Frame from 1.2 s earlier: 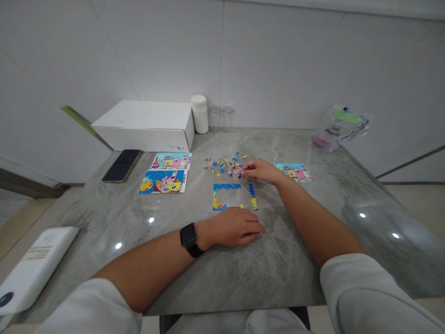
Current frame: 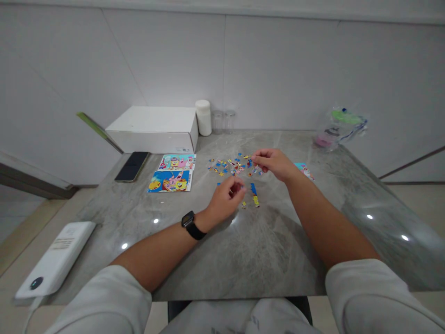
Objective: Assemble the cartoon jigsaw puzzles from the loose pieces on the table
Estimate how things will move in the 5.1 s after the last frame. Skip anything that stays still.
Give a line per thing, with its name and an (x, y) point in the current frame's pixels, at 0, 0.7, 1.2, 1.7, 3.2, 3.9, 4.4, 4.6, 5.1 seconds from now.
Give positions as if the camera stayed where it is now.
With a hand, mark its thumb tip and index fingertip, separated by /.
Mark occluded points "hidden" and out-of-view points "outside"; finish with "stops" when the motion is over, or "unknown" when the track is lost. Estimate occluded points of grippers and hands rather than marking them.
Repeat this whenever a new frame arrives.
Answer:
small blue jigsaw piece: (252, 160) (244, 192) (238, 195) (233, 201) (229, 205) stops
left hand: (246, 191)/(245, 189) (242, 197)/(237, 194) (235, 194)/(234, 196) (232, 200)/(229, 204) (222, 206)/(227, 208) (222, 205)/(227, 207) (217, 188)/(219, 189) (218, 184)/(220, 185) (219, 183)/(220, 185)
right hand: (248, 160)/(252, 164) (247, 190)/(247, 192) (239, 198)/(241, 202) (239, 207)/(232, 200) (233, 208)/(231, 208) (234, 207)/(230, 207) (244, 199)/(237, 190) (246, 196)/(240, 186) (257, 182)/(254, 174)

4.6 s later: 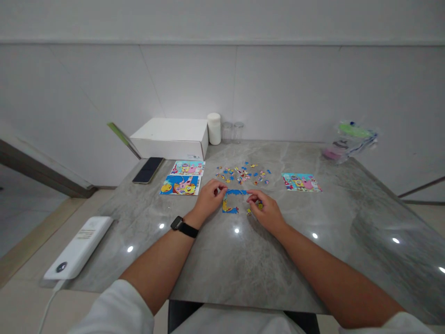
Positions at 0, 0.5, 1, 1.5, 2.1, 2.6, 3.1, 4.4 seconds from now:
blue and white jigsaw piece: hidden hidden hidden hidden hidden hidden (239, 174) (261, 157)
right hand: (252, 203)/(246, 193) (262, 190)/(260, 182) (259, 174)/(256, 171) (250, 171)/(246, 172) (256, 171)/(251, 170) (251, 173)/(244, 174) (242, 176)/(237, 175) (263, 160)/(260, 157)

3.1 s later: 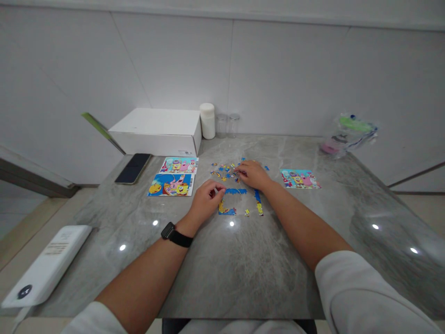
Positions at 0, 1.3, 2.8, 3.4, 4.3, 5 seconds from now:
blue and white jigsaw piece: (235, 171) (259, 153) (246, 182) (246, 187) (246, 192) (248, 191)
left hand: (223, 190)/(225, 191) (223, 190)/(224, 191) (248, 181)/(244, 186) (242, 192)/(243, 189) (244, 197)/(246, 197) (244, 197)/(247, 197)
right hand: (239, 174)/(233, 172) (262, 156)/(259, 154) (249, 186)/(246, 183) (252, 187)/(248, 185) (251, 194)/(248, 194) (257, 187)/(251, 188)

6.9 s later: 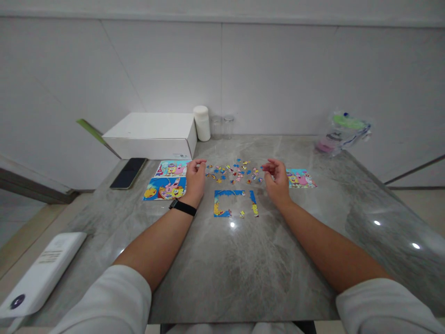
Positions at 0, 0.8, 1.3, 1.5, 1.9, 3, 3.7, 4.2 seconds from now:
left hand: (203, 164)/(204, 163) (199, 167)/(197, 155) (202, 173)/(208, 166) (202, 175)/(208, 174) (206, 174)/(212, 170) (217, 177)/(217, 172) (221, 181)/(218, 161) (208, 170)/(211, 162)
right hand: (265, 175)/(268, 162) (254, 160)/(251, 151) (245, 171)/(240, 166) (246, 171)/(240, 165) (246, 170)/(240, 165) (246, 170)/(240, 166) (246, 171)/(240, 166) (249, 169)/(242, 163)

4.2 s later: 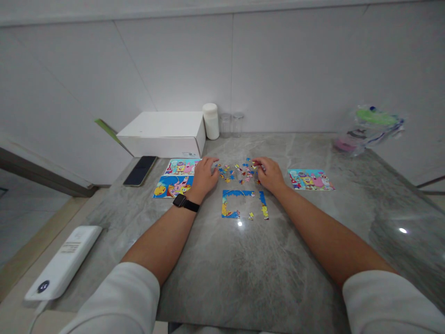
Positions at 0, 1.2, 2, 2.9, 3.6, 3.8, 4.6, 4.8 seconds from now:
blue edge jigsaw piece: hidden hidden (238, 173) (239, 175) (253, 178) (256, 179) (254, 187) (253, 186)
left hand: (216, 169)/(220, 161) (213, 165)/(217, 159) (213, 165)/(217, 157) (214, 166)/(219, 158) (233, 170)/(235, 171) (248, 182)/(246, 184) (251, 188)/(249, 190) (249, 186)/(248, 190)
right hand: (259, 168)/(252, 162) (235, 172)/(229, 172) (241, 174)/(237, 172) (241, 176)/(237, 175) (252, 184)/(251, 178) (258, 186)/(257, 181) (258, 188)/(254, 186) (258, 188)/(254, 184)

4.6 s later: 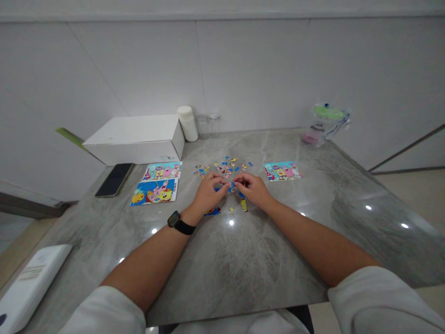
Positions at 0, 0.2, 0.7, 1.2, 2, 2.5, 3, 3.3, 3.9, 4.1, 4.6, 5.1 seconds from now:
left hand: (229, 184)/(228, 186) (227, 183)/(226, 186) (228, 183)/(228, 187) (229, 193)/(232, 190) (231, 196)/(235, 192) (233, 197)/(236, 192) (236, 200)/(236, 192) (237, 201)/(236, 192) (239, 202)/(237, 193) (237, 199)/(236, 191) (205, 181)/(206, 181) (204, 192)/(207, 191)
right hand: (235, 184)/(232, 183) (235, 184)/(232, 180) (235, 187)/(232, 185) (239, 190)/(236, 190) (240, 190)/(235, 190) (243, 189)/(238, 187) stops

